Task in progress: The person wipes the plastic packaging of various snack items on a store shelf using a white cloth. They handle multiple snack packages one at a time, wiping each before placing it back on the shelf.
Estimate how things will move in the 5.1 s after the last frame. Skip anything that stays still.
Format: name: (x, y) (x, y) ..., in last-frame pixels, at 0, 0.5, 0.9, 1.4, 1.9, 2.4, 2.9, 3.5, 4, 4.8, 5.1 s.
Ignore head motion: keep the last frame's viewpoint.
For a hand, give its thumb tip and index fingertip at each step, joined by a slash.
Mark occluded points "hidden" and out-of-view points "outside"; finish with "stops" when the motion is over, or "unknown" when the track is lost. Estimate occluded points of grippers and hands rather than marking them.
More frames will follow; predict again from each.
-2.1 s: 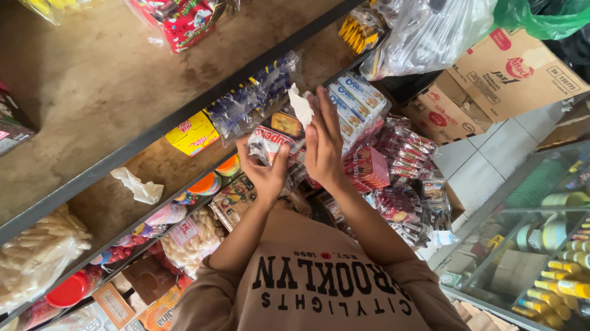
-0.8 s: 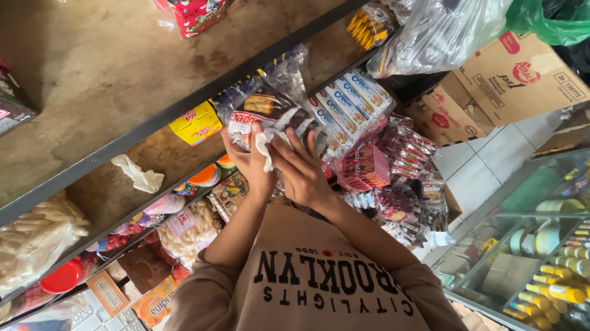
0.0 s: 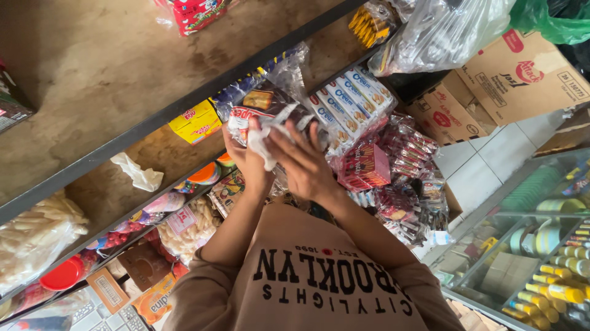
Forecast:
clear plastic pack of Superco biscuits: (272, 115) (275, 128) (277, 117) (280, 128) (288, 132) (285, 137) (286, 146) (289, 144) (277, 126) (282, 161) (290, 162)
white wiping cloth: (262, 143) (299, 140) (260, 138) (300, 138) (314, 161) (327, 182) (332, 186) (333, 185) (282, 191) (278, 119) (286, 89)
left hand: (250, 120)/(246, 118) (238, 118)/(237, 108) (254, 127)/(249, 117) (238, 121)/(250, 107) (240, 126)/(261, 108) (231, 134)/(261, 115) (225, 148)/(254, 122) (231, 151)/(233, 126) (254, 149)/(250, 127) (281, 171)/(263, 138) (280, 181)/(266, 139)
right hand: (286, 157)/(270, 138) (315, 151)/(303, 134) (284, 149)/(270, 132) (314, 157)/(311, 136) (349, 134)/(334, 120) (321, 168)/(318, 133) (330, 173)/(321, 136) (333, 172)/(331, 128) (279, 178)/(282, 164) (294, 129)/(293, 95) (300, 103)/(290, 94)

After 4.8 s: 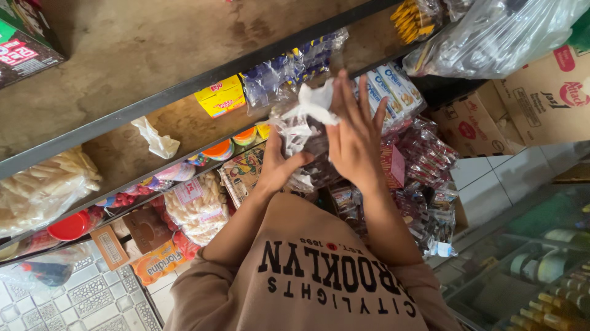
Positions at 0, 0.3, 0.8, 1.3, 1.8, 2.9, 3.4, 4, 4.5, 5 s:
clear plastic pack of Superco biscuits: (309, 147) (317, 149) (318, 164) (273, 119) (275, 105) (250, 135) (246, 147) (249, 175) (251, 182) (197, 165)
white wiping cloth: (317, 103) (333, 72) (317, 95) (388, 88) (259, 122) (295, 139) (295, 101) (235, 152) (250, 107) outside
left hand: (306, 158)/(293, 120) (304, 167)/(297, 122) (283, 176)/(288, 128) (252, 144)/(253, 115) (273, 145)/(250, 120) (247, 165)/(212, 138) (254, 174)/(218, 143) (257, 186)/(238, 154) (252, 202)/(232, 165) (203, 190)/(165, 163)
right hand: (332, 115)/(339, 80) (344, 89)/(334, 78) (328, 76)/(308, 89) (414, 97)/(398, 77) (269, 142)/(258, 109) (284, 103)/(282, 115) (299, 109)/(288, 121) (241, 170)/(232, 152) (249, 122)/(252, 125) outside

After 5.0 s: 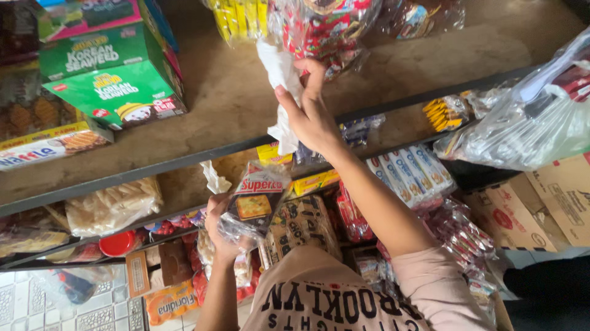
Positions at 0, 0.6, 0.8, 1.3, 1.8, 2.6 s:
clear plastic pack of Superco biscuits: (255, 204) (257, 197) (265, 201) (314, 197) (448, 159) (406, 47)
white wiping cloth: (281, 87) (259, 75) (264, 84) stops
left hand: (255, 225)/(232, 198) (254, 218)/(237, 191) (262, 218)/(247, 189) (311, 213)/(303, 176) (416, 172)/(440, 122) (388, 93)/(384, 57)
right hand: (280, 91)/(298, 64) (262, 79)/(272, 49) (262, 164)/(253, 128) (337, 218)/(311, 170) (469, 179)/(473, 124) (410, 77)/(410, 41)

